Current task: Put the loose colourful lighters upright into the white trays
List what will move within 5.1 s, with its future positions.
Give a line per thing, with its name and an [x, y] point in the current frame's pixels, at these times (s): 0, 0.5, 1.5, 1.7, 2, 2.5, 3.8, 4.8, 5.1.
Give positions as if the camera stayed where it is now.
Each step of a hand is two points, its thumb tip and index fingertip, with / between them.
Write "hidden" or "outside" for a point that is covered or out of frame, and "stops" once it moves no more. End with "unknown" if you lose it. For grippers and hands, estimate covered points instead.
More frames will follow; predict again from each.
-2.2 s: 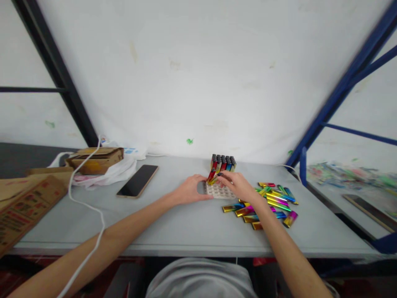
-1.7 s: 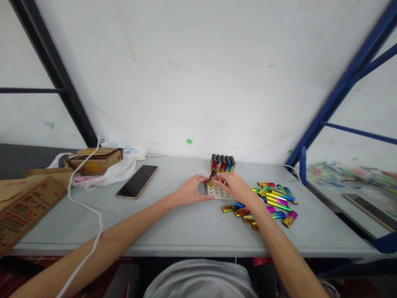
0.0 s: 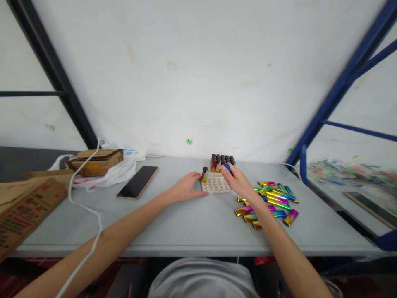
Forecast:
white slotted lighter tray: [216, 185] [216, 184] [216, 185] [215, 185] [218, 190] [219, 193] [215, 182] [214, 184] [213, 186]
blue and gold lighter: [226, 169] [230, 172] [230, 172] [223, 171] [215, 182] [212, 183] [203, 176] stops
magenta and gold lighter: hidden hidden hidden hidden hidden hidden [236, 192] [220, 176] [217, 166]
right hand: [221, 166]/[223, 177] [222, 169]/[229, 181] [222, 169]/[227, 179] [218, 171]/[219, 176] [212, 179]/[218, 186] [212, 186]/[212, 184] [242, 197]/[241, 189] [221, 173]/[222, 182] [214, 163]/[215, 166]

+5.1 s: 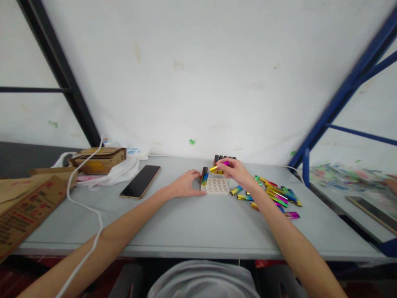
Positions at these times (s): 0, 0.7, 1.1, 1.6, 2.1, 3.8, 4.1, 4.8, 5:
magenta and gold lighter: [220, 166] [225, 172] [223, 176] [215, 182] [210, 183] [207, 180] stops
green and gold lighter: hidden hidden hidden hidden hidden hidden [232, 172] [212, 183] [209, 185]
right hand: [218, 164]/[218, 167] [224, 160]/[226, 177] [220, 166]/[225, 180] [210, 176]/[213, 179] [207, 183]/[208, 183] unknown

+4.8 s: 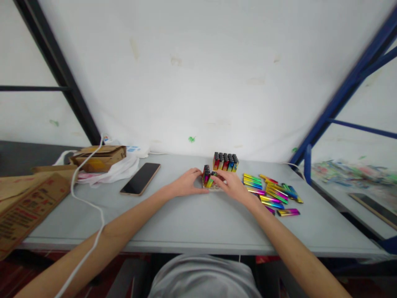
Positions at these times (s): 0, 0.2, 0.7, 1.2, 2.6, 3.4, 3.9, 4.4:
green and gold lighter: [211, 180] [209, 182] [208, 181] [206, 181] [201, 180] [204, 183] [203, 182] [202, 180]
green and gold lighter: hidden [251, 176] [250, 176] [250, 168] [228, 169] [213, 177] [212, 175] [210, 174]
right hand: [211, 178]/[217, 184] [210, 182]/[215, 187] [243, 172]/[241, 172] [249, 169]/[248, 169] [221, 166]/[225, 176] [211, 177]/[215, 179] [232, 178]/[235, 178] [227, 180]/[228, 178]

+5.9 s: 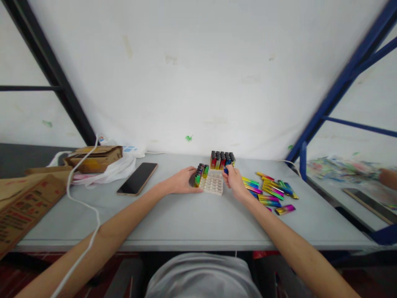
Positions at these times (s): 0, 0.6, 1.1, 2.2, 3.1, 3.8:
blue and gold lighter: [226, 171] [217, 170] [212, 174] [209, 174] stops
green and gold lighter: [250, 180] [250, 180] [250, 180] [250, 180] [245, 175] [226, 171]
right hand: [224, 162]/[228, 176] [214, 169]/[212, 170] [210, 175]/[210, 173] [208, 179]/[214, 180] [244, 176]/[245, 177] [225, 162]/[223, 171]

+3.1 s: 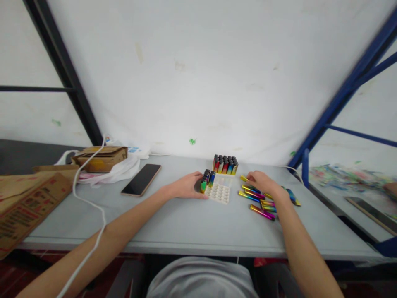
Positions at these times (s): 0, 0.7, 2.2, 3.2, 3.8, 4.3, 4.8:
green and gold lighter: [247, 180] [230, 175] [211, 183] stops
blue and gold lighter: hidden hidden [251, 189] [250, 188] [246, 167] [238, 169] [231, 176]
right hand: [246, 181]/[247, 181] [228, 166]/[226, 175] [212, 180]/[216, 187] [249, 190]/[249, 189] [241, 166]/[243, 164] [236, 163]/[233, 167] [223, 172]/[229, 182]

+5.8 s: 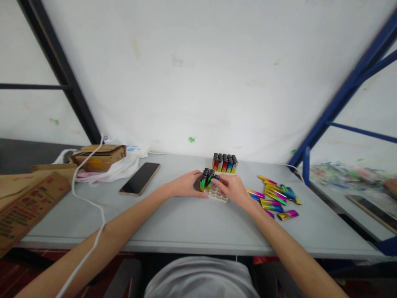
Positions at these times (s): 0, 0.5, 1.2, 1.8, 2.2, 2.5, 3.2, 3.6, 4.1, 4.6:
red and gold lighter: [267, 180] [267, 180] [257, 162] [225, 176] [227, 176] [228, 178] [218, 184] [210, 187] stops
right hand: [211, 180]/[218, 189] [235, 167]/[236, 172] [254, 164]/[252, 164] [224, 168]/[223, 176] [226, 163]/[227, 181] [226, 167]/[229, 182] [214, 179]/[217, 181] [206, 186]/[214, 189] [205, 186]/[211, 189] [217, 184]/[221, 181]

